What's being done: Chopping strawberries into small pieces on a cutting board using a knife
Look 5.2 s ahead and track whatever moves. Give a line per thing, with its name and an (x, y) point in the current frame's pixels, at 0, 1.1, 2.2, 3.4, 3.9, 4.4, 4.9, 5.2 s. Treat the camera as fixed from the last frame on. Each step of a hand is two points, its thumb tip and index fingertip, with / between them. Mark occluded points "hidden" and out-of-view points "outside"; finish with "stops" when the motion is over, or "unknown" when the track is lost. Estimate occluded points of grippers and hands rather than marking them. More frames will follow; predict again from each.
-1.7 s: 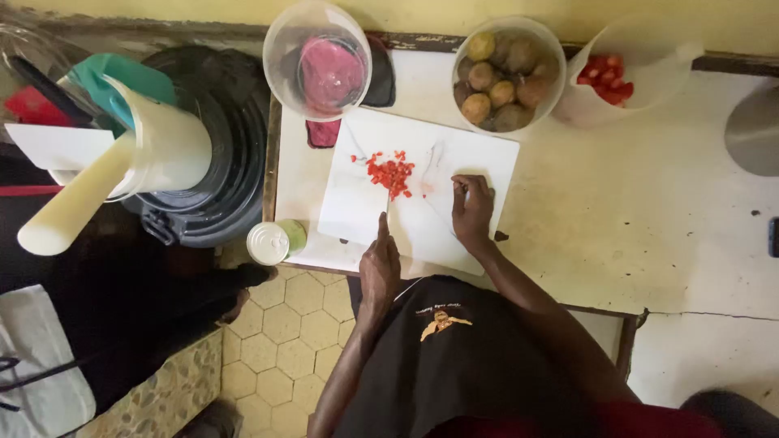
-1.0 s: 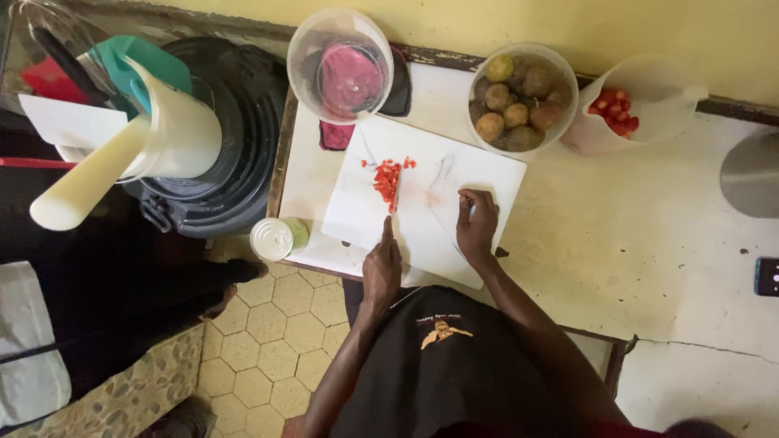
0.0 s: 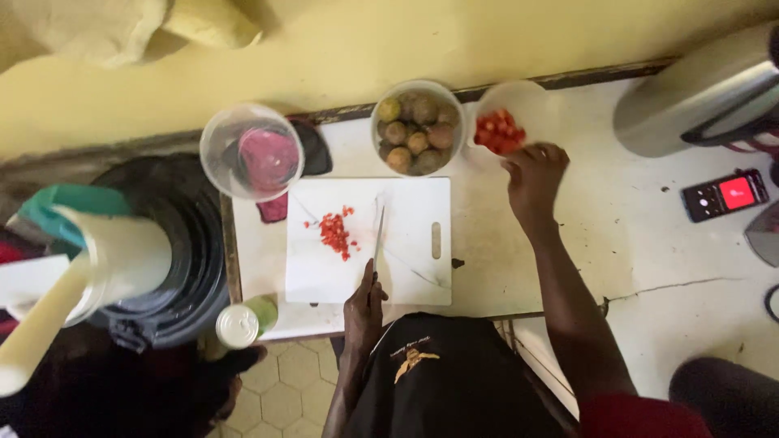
translucent jug of strawberries: (511, 122) (483, 201) (494, 182) stops
right hand: (503, 158)/(507, 162) (471, 241)/(469, 234) (468, 188)/(462, 193) (382, 229)/(379, 229) (386, 237)/(383, 232) (378, 234)/(376, 229) (381, 234)/(379, 226) (384, 231)/(380, 222)

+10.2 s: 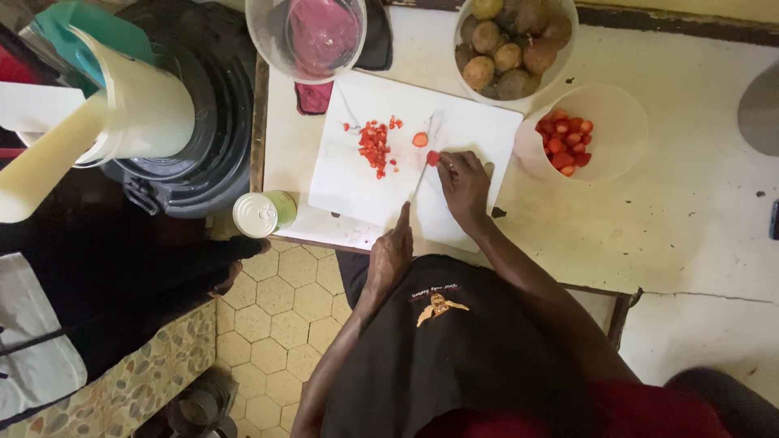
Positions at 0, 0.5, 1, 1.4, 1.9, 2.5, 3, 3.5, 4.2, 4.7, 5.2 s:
kitchen knife: (420, 179) (424, 174) (422, 179) (425, 179) (426, 178) (430, 175) (421, 185) (397, 181) (403, 183) (398, 182) (398, 178)
strawberry: (432, 158) (433, 158) (433, 157) (432, 158) (434, 158) (434, 157) (434, 157) (427, 161) (416, 170) (411, 169) (409, 167)
left hand: (408, 232)/(409, 203) (414, 224)/(416, 196) (409, 232)/(410, 203) (412, 230)/(415, 202) (413, 229)/(415, 203) (414, 227)/(417, 198) (406, 238)/(408, 210) (392, 230)/(387, 204) stops
right hand: (435, 163)/(437, 156) (436, 162)/(438, 157) (437, 161)/(438, 157) (438, 162)/(437, 158) (436, 161)/(436, 156) (440, 160)/(439, 158) (442, 160)/(441, 150) (425, 165)/(420, 157) (417, 173)/(413, 158) (407, 174)/(408, 165) (410, 171)/(408, 166)

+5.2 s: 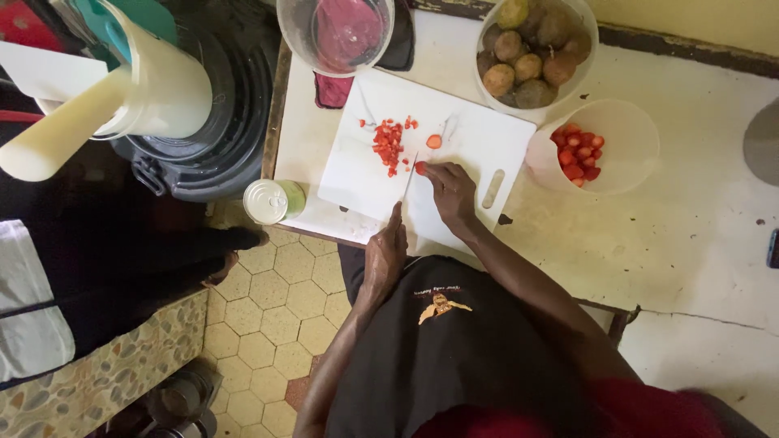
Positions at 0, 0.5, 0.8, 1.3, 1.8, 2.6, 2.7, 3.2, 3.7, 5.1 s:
round strawberry slice: (435, 141) (435, 141) (435, 141) (435, 141) (435, 141) (435, 141) (435, 141) (435, 141) (435, 141) (430, 171)
left hand: (400, 228)/(400, 204) (400, 228)/(400, 203) (403, 229)/(402, 203) (403, 237)/(403, 209) (405, 237)/(406, 205) (399, 242)/(400, 212) (401, 241)/(402, 209) (406, 237)/(408, 205) (404, 244)/(408, 210) (409, 227)/(411, 199)

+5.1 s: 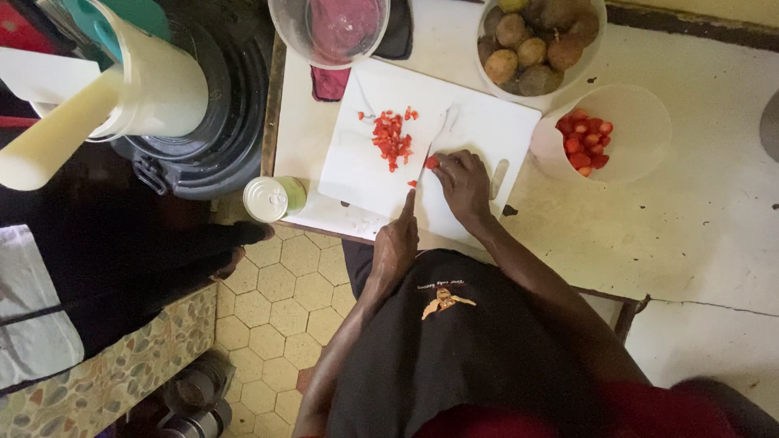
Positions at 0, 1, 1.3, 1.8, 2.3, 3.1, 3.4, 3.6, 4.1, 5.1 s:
kitchen knife: (421, 169) (422, 173) (424, 173) (425, 173) (428, 173) (429, 172) (430, 173) (430, 173) (405, 195) (412, 165)
left hand: (412, 221)/(413, 191) (410, 231)/(413, 199) (410, 228)/(413, 195) (414, 225)/(417, 194) (415, 230)/(418, 196) (416, 230)/(419, 197) (414, 230)/(421, 197) (413, 229)/(421, 196) (393, 250)/(394, 219) (404, 222)/(403, 189)

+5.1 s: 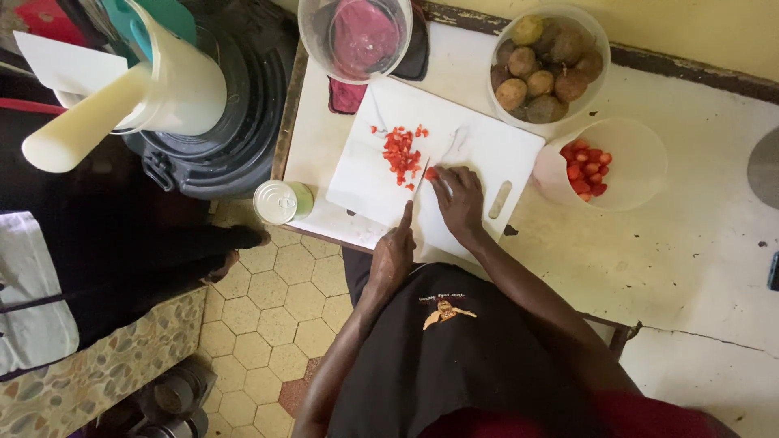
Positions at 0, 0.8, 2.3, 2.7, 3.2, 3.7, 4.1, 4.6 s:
kitchen knife: (420, 179) (421, 190) (427, 186) (432, 177) (419, 198) (426, 185) (422, 176) (430, 187)
left hand: (408, 234)/(409, 202) (405, 247)/(409, 212) (412, 238)/(416, 205) (417, 230)/(424, 197) (400, 255)/(406, 219) (409, 238)/(411, 220) (403, 227)/(408, 207) (406, 242)/(413, 211)
right hand: (429, 178)/(433, 169) (431, 177)/(432, 170) (435, 176)/(437, 172) (436, 175)/(436, 172) (434, 176)/(436, 172) (469, 198)/(478, 185) (569, 169)/(574, 159) (594, 157)/(572, 152)

